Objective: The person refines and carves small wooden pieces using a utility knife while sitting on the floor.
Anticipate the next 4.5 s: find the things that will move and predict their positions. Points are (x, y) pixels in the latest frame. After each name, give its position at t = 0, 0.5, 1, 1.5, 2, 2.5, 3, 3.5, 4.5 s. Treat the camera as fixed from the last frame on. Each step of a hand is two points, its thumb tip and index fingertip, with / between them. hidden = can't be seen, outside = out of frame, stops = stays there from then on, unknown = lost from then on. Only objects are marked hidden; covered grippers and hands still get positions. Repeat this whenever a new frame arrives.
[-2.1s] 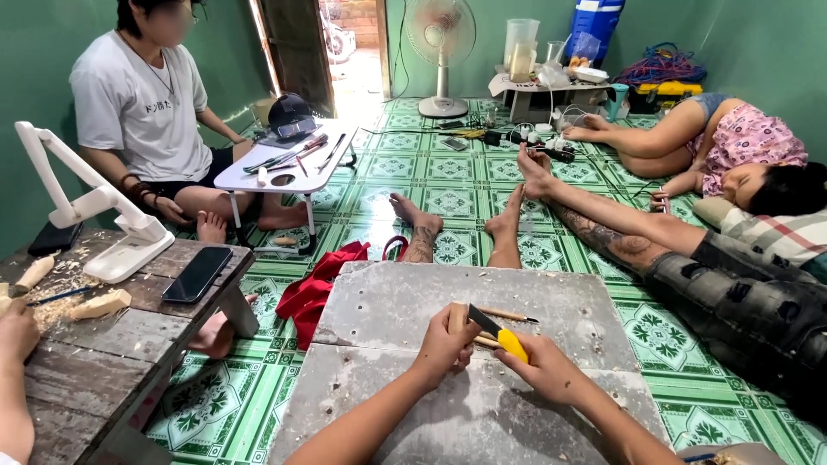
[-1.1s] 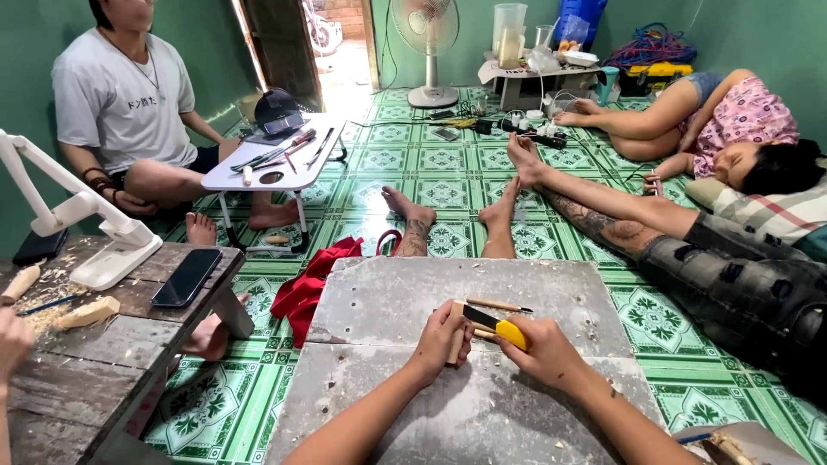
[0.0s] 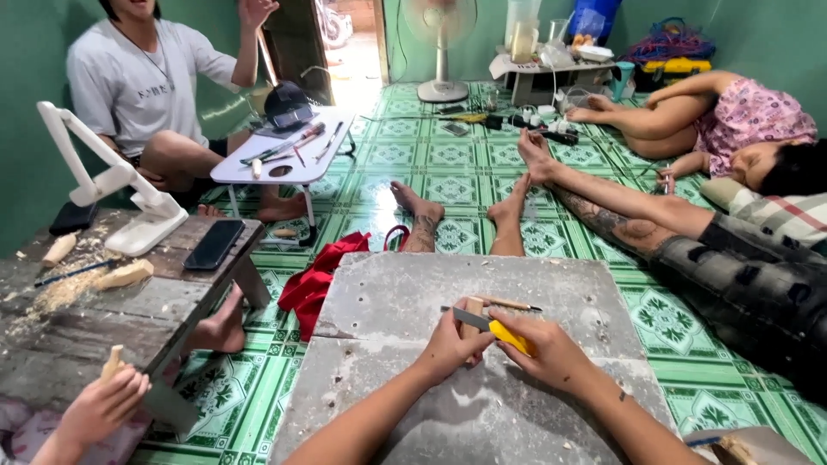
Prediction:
left hand: (490, 337)/(487, 306) (503, 345)/(495, 303) (504, 336)/(491, 305) (504, 329)/(483, 318) (507, 340)/(491, 311) (510, 333)/(488, 321) (499, 339)/(488, 321) (508, 325)/(484, 320) (500, 337)/(484, 324)

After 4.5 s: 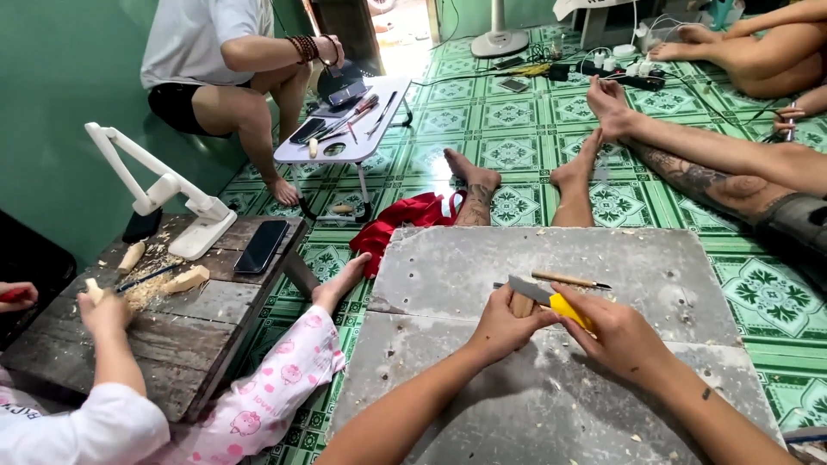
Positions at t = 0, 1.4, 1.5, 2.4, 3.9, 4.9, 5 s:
yellow utility knife: (557, 302) (553, 304) (551, 308) (557, 300) (582, 280) (550, 303) (551, 303)
left hand: (555, 317)/(538, 303) (565, 316)/(538, 308) (565, 317)/(541, 307) (566, 313)/(536, 304) (542, 303)/(535, 285) (560, 316)/(538, 313) (561, 315)/(534, 313)
right hand: (564, 325)/(557, 284) (565, 320)/(548, 289) (563, 323)/(546, 291) (566, 318)/(552, 282) (583, 297)/(578, 261) (561, 317)/(547, 286) (561, 315)/(546, 284)

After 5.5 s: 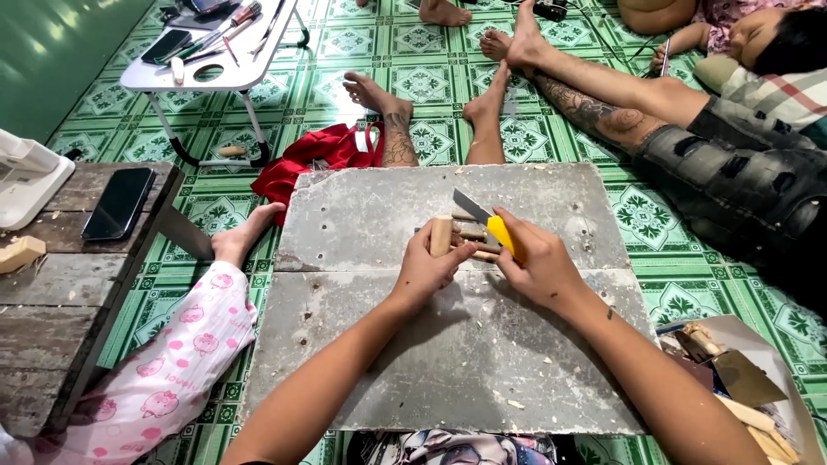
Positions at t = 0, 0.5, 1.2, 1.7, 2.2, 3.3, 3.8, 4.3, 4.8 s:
yellow utility knife: (495, 225) (474, 233) (510, 207) (522, 205) (508, 217) (471, 247) stops
small cylindrical wooden piece: (441, 235) (429, 234) (406, 221) (448, 241) stops
left hand: (470, 246)/(455, 235) (463, 237)/(446, 224) (434, 213)/(423, 215) (466, 256)/(464, 245) (467, 253)/(464, 240) (486, 262)/(473, 237) (490, 258)/(468, 240) (490, 254)/(465, 237) (484, 254)/(457, 243)
right hand: (505, 252)/(493, 209) (494, 255)/(473, 224) (510, 234)/(498, 219) (525, 216)/(503, 204) (517, 225)/(498, 233) (482, 262)/(472, 239) (483, 262)/(472, 238) (484, 259)/(475, 236) (487, 257)/(476, 232)

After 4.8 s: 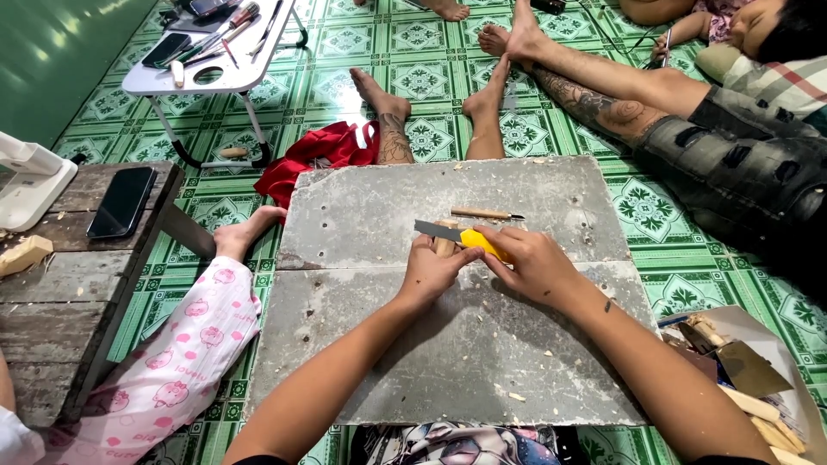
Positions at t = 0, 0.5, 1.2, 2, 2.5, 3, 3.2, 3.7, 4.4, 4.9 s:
yellow utility knife: (469, 238) (469, 244) (471, 242) (470, 245) (470, 242) (471, 244) (471, 242) (471, 240) (492, 215) (493, 230)
left hand: (482, 250)/(456, 240) (486, 258)/(470, 237) (484, 253)/(464, 232) (484, 258)/(468, 229) (485, 255)/(464, 233) (485, 256)/(465, 232) (486, 255)/(465, 233) (486, 252)/(463, 241) (461, 247)/(461, 233) (454, 253)/(457, 213)
right hand: (485, 254)/(474, 229) (484, 261)/(471, 233) (485, 259)/(473, 232) (487, 261)/(472, 234) (486, 258)/(474, 233) (487, 260)/(471, 233) (486, 258)/(472, 232) (487, 255)/(476, 228) (504, 229)/(485, 205) (498, 241)/(486, 227)

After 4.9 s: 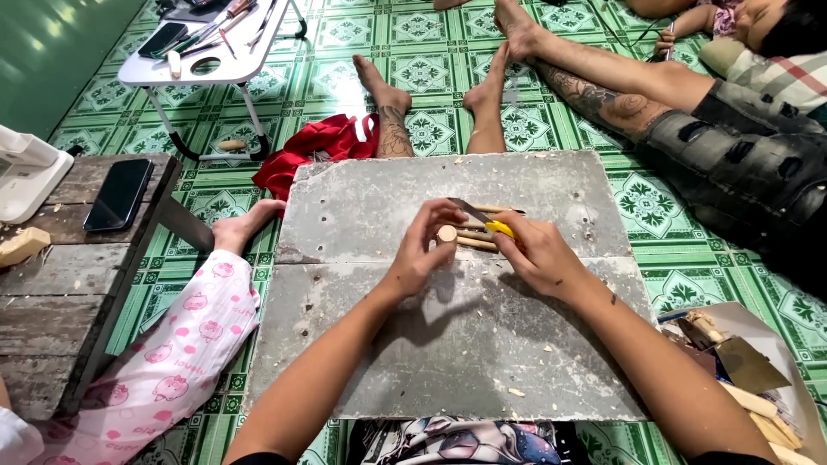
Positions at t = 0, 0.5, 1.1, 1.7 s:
yellow utility knife: (494, 225) (486, 239) stops
left hand: (455, 247)/(458, 207) (359, 193)/(385, 161) (366, 193)/(394, 162) (379, 196)/(405, 162)
right hand: (499, 236)/(487, 221) (490, 248)/(487, 245) (495, 248)/(484, 231) (489, 253)/(478, 238)

